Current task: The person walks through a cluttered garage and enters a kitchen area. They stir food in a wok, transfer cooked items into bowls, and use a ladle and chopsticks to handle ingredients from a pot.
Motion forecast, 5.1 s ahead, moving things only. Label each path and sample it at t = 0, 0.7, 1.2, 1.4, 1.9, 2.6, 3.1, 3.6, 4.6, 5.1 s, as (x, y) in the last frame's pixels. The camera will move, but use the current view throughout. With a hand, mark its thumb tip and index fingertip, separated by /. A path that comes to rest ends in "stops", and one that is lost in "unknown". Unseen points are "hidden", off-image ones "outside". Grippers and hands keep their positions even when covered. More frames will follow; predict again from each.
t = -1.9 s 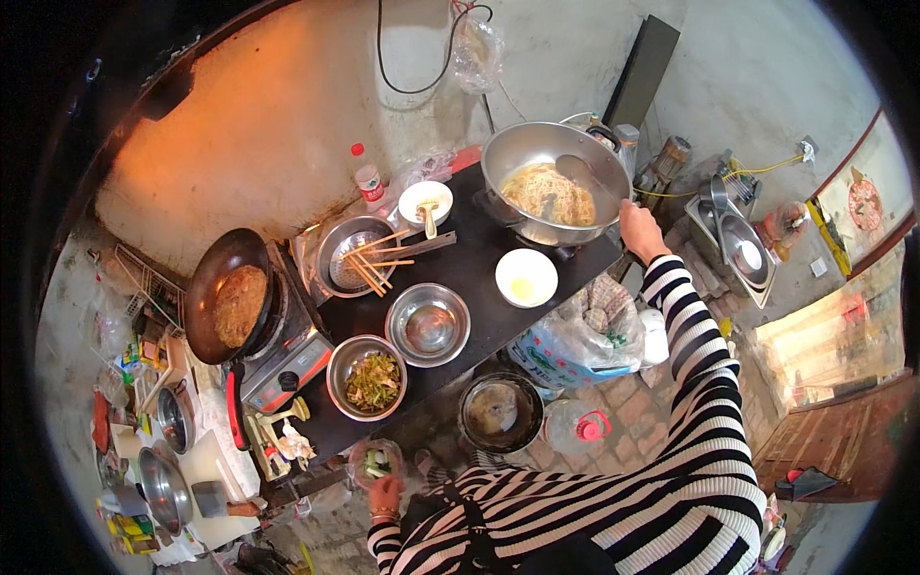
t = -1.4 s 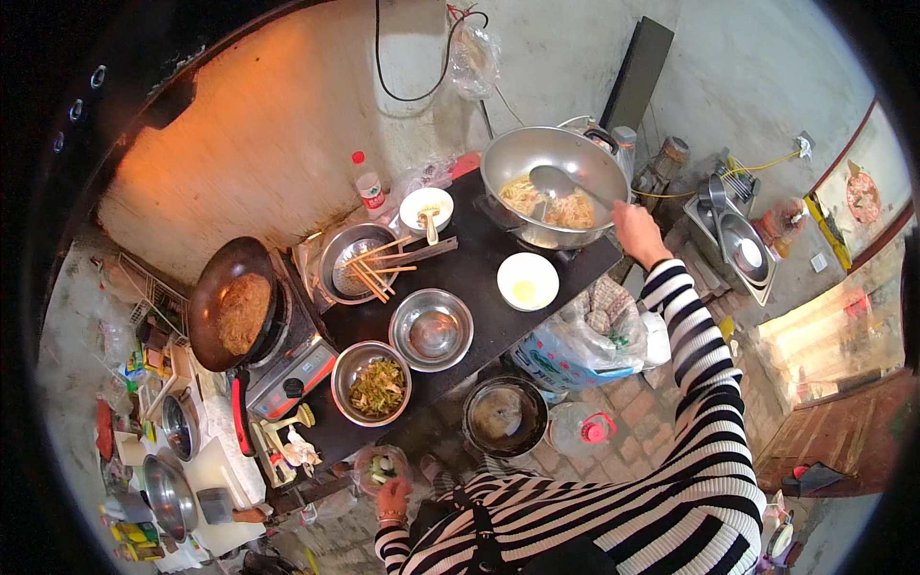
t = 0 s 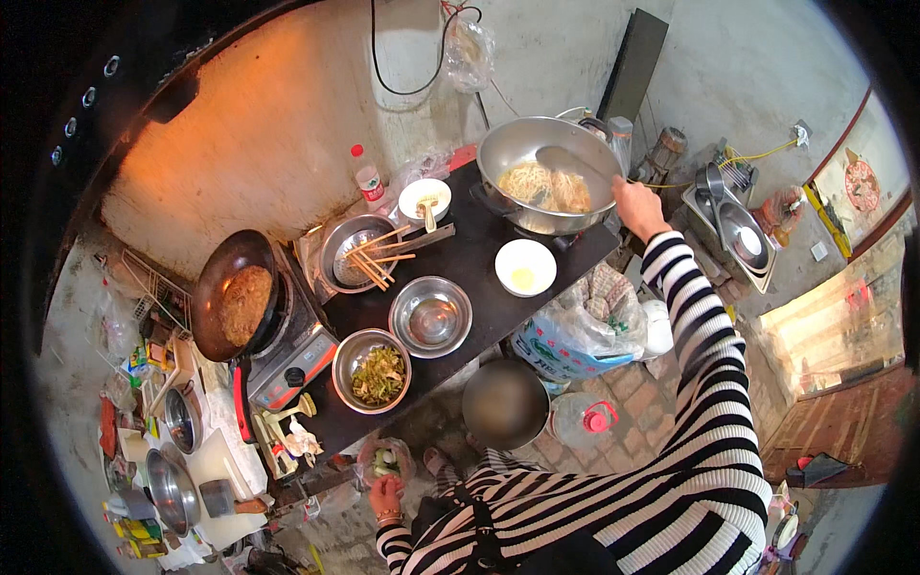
metal spatula: (585, 167) (578, 155) (566, 181) (577, 184) (574, 193) stops
left hand: (390, 479)/(392, 477) (392, 486)/(393, 484) (390, 489)/(391, 487) (390, 489)/(392, 487) (388, 488)/(389, 487) (388, 486)/(387, 482) (343, 475)/(345, 469) (322, 468)/(324, 462) (292, 374)/(312, 384) (281, 387)/(302, 393)
right hand: (622, 194)/(623, 190) (608, 181)/(610, 180) (606, 205)/(609, 199) (609, 219)/(608, 207) (600, 229)/(608, 211) (502, 375)/(505, 374) (457, 344)/(461, 355) (470, 331)/(471, 337) (504, 398)/(499, 412) (520, 431)/(512, 443)

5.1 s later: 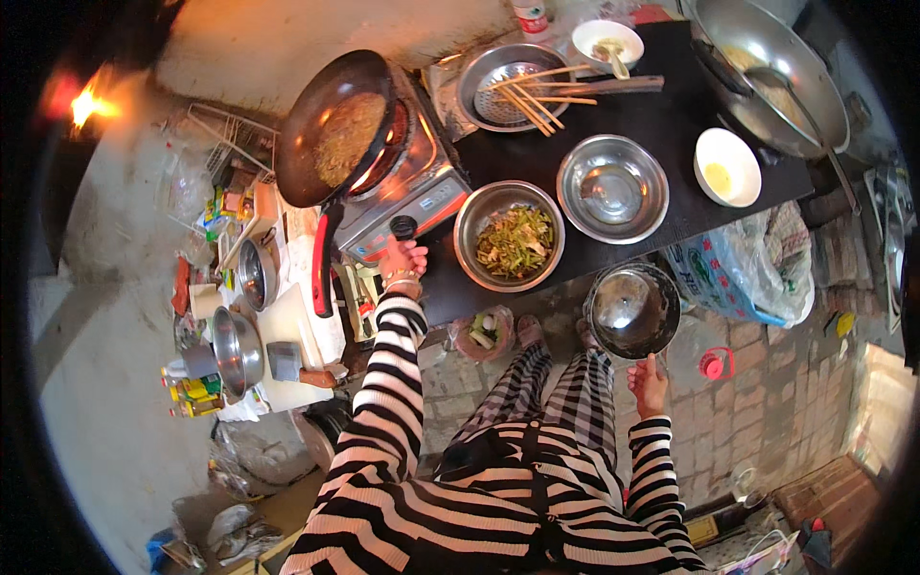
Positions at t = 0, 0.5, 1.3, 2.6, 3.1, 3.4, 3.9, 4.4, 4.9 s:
pair of wooden chopsticks: (533, 108) (533, 108) (584, 106) (498, 263) (535, 272) (605, 274) hidden hidden hidden
left hand: (385, 237)/(411, 246) (475, 390)/(476, 395) (472, 405)/(475, 408) (522, 315)/(539, 315) (550, 326)/(559, 324) (596, 319)/(605, 330) (510, 281)/(535, 276) (455, 260)/(477, 256) (457, 266)/(481, 265)
right hand: (651, 355)/(636, 364) (658, 306)/(651, 317) (607, 126)/(601, 126) (763, 272)/(760, 269) (769, 240)/(771, 231) (672, 308)/(659, 295) outside/(729, 36) unknown

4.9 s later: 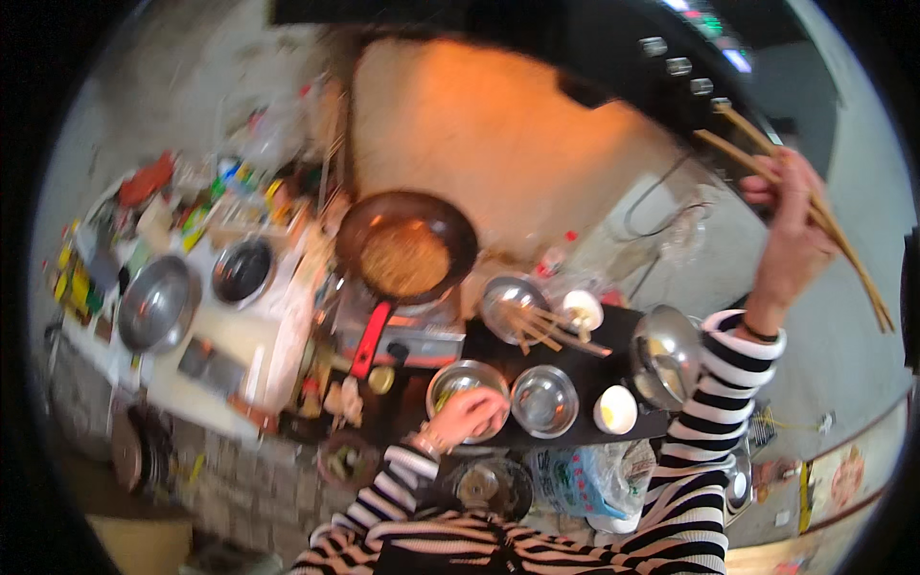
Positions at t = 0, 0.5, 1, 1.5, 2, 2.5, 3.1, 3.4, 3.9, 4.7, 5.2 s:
pair of wooden chopsticks: (798, 201) (532, 425) (332, 425) (513, 360) (511, 322) stops
left hand: (497, 403)/(506, 409) (461, 441)/(478, 439) (339, 472)/(343, 480) (491, 400)/(492, 406) (503, 332)/(495, 333) (451, 419)/(449, 414) (385, 487)/(386, 482) (362, 485)/(366, 483) (346, 493)/(352, 492) (355, 472)/(359, 471) (337, 483)/(339, 481)
right hand: (795, 165)/(785, 149) (517, 420)/(509, 429) (499, 483)/(493, 488) (599, 496)/(593, 500) (629, 478)/(630, 476) (619, 469)/(620, 464) (623, 473)/(630, 465) (633, 466)/(634, 463) (650, 411)/(650, 408) (656, 425)/(654, 421) (609, 467)/(616, 455)

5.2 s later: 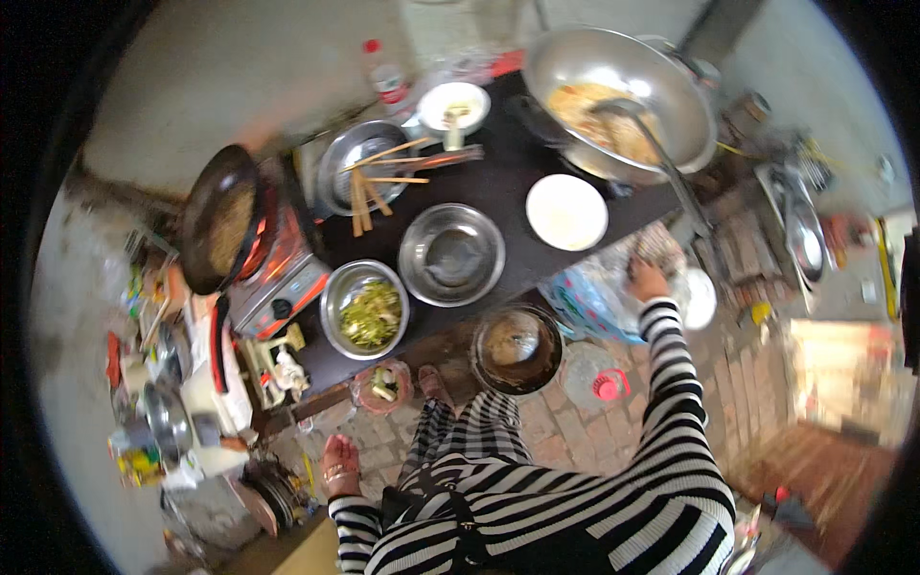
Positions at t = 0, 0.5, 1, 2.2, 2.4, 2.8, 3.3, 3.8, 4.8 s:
left hand: (331, 437)/(333, 434) (333, 420)/(333, 418) (341, 412)/(341, 410) (334, 415)/(342, 413) (331, 430)/(335, 428) (328, 432)/(342, 423) (337, 399)/(337, 396) (346, 403)/(347, 403) (382, 441)/(384, 439)
right hand: (631, 280)/(635, 261) (636, 271)/(653, 275) (636, 268)/(651, 276) (663, 189)/(662, 186) (653, 183)/(650, 182) (615, 281)/(603, 282) (517, 366)/(511, 368) (475, 384)/(475, 384) (381, 201)/(401, 180)

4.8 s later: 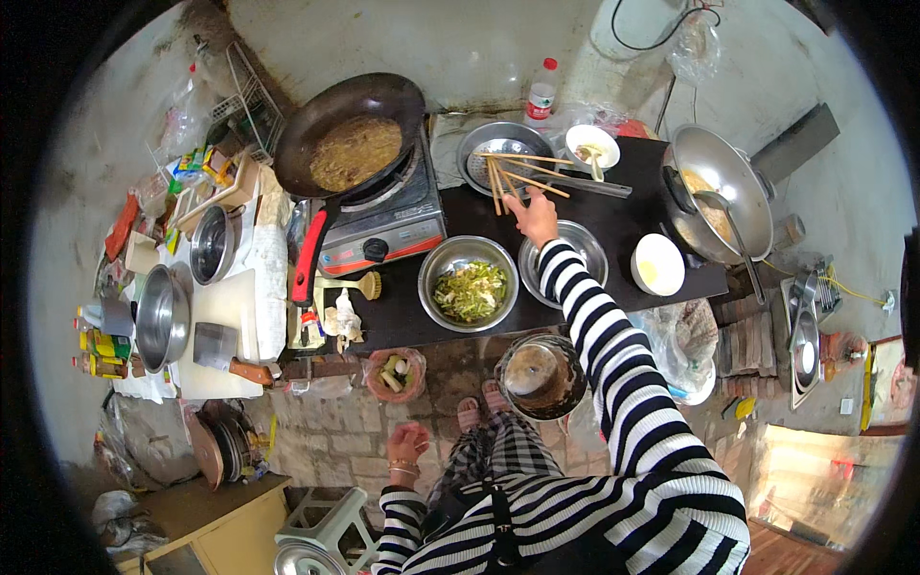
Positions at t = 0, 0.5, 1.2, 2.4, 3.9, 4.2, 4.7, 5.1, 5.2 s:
pair of wooden chopsticks: (497, 185) (505, 186) (642, 425) (704, 378) (717, 441) (712, 413) (712, 413) (736, 410) (741, 413)
round rice cooker lid: (701, 377) (701, 377) (701, 377) (703, 375) (731, 388) stops
left hand: (414, 426)/(414, 425) (404, 415)/(408, 413) (641, 419)/(654, 425) (617, 541)/(591, 536) (629, 526)/(615, 514) (628, 517)/(623, 507) (622, 495)/(617, 493) (625, 430)/(626, 428) (645, 394)/(645, 391)
right hand: (511, 198)/(529, 188) (528, 201)/(523, 201) (671, 456)/(667, 449) (697, 379)/(701, 382) (739, 437)/(728, 440) (722, 416)/(719, 417) (729, 417)/(722, 418) (751, 416)/(743, 416) (755, 417)/(747, 418)

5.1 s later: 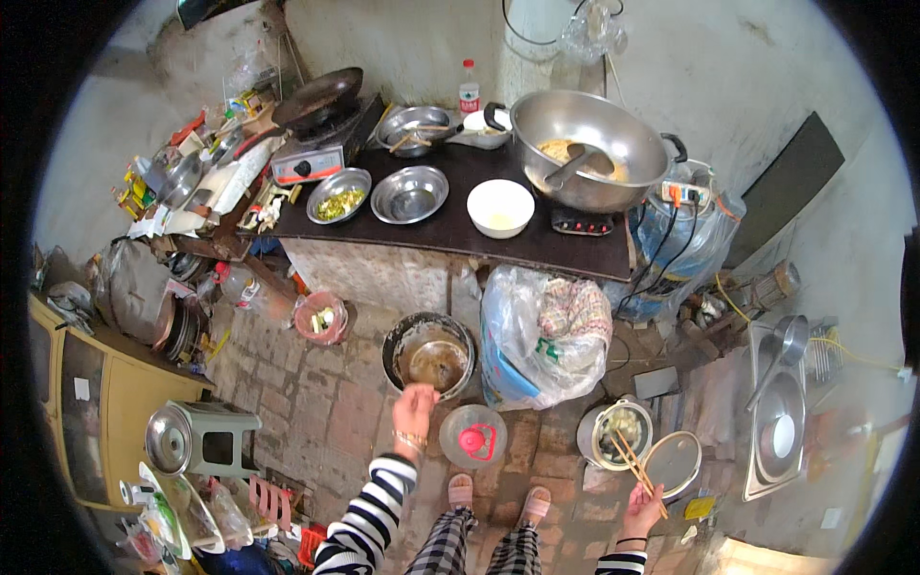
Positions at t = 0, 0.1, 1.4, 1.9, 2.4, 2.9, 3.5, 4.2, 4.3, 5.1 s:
pair of wooden chopsticks: (635, 466) (641, 470) (634, 501) (645, 433) (623, 445) (641, 430) (630, 439) (634, 440) (634, 439) (639, 457)
long steel ladle: (436, 135) (436, 135) (592, 395) (547, 451) (552, 454) (558, 453) (555, 454) (555, 453) (554, 453) (546, 456)
left hand: (426, 391)/(432, 393) (423, 321)/(430, 323) (580, 448)/(583, 440) (552, 488)/(551, 483) (556, 489)/(554, 485) (557, 488)/(555, 483) (553, 489)/(551, 483) stops
right hand: (664, 486)/(652, 484) (668, 488)/(656, 486) (651, 517)/(645, 512) (648, 437)/(650, 435) (627, 450)/(627, 446) (647, 425)/(644, 429) (643, 439)/(638, 440) (648, 442)/(642, 442) (646, 444)/(641, 444) (648, 451)/(645, 454)

